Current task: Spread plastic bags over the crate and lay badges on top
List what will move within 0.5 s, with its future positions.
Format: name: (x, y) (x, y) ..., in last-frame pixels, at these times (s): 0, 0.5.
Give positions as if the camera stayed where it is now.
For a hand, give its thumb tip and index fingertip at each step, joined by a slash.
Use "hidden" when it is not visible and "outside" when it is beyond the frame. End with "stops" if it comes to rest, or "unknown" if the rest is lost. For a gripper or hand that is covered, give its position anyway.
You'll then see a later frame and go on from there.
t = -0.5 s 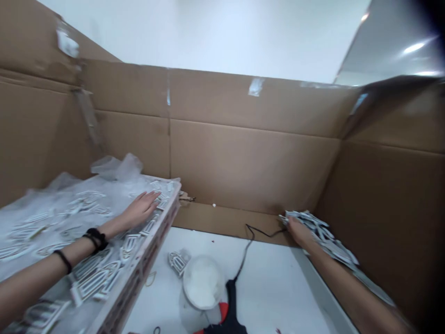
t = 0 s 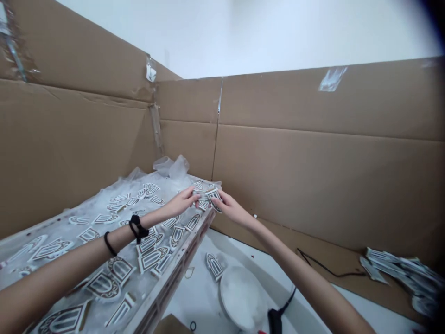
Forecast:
left hand: (201, 195)/(200, 202) (186, 206)/(191, 207)
right hand: (210, 197)/(205, 195) (213, 204)/(210, 202)

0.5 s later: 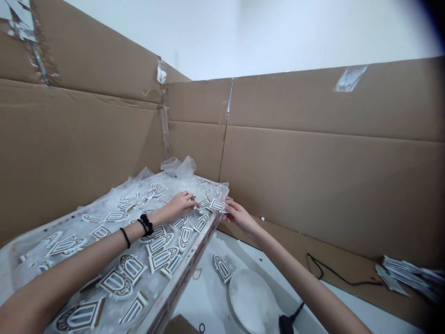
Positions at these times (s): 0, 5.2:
crumpled translucent plastic bag: (179, 167) (168, 175)
left hand: (195, 207)/(199, 208) (176, 181)/(176, 179)
right hand: (222, 206)/(219, 204) (181, 168)/(177, 159)

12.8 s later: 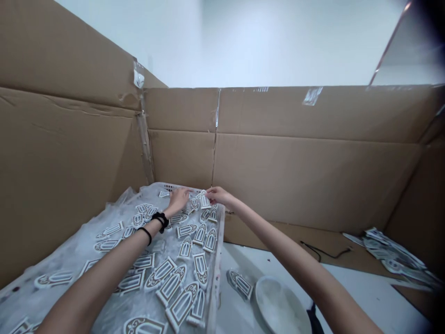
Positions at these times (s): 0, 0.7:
left hand: (193, 194)/(191, 192) (200, 223)/(205, 211)
right hand: (202, 192)/(203, 196) (386, 243)/(387, 236)

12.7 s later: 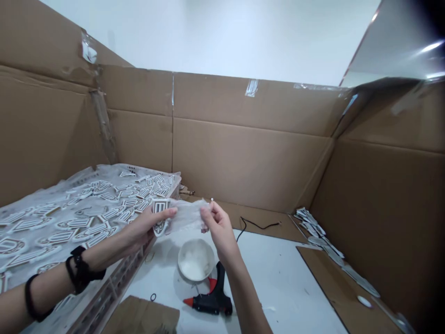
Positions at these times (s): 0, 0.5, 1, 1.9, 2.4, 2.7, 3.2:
small stack of white arched badges: (161, 216) (169, 216) (174, 221) (181, 230) (253, 271) outside outside
small translucent plastic bag: (187, 216) (191, 206) (196, 214) (129, 164) hidden hidden hidden
left hand: (181, 209)/(175, 206) (184, 210)/(185, 189) (178, 203)/(183, 214) (114, 149)/(115, 160) (138, 157)/(147, 163) (201, 256)/(193, 254) (206, 242)/(199, 242)
right hand: (205, 204)/(210, 218) (203, 206)/(209, 207) (214, 203)/(217, 213) (191, 222)/(183, 219) (248, 255)/(241, 250) (171, 321)/outside outside/(169, 329)

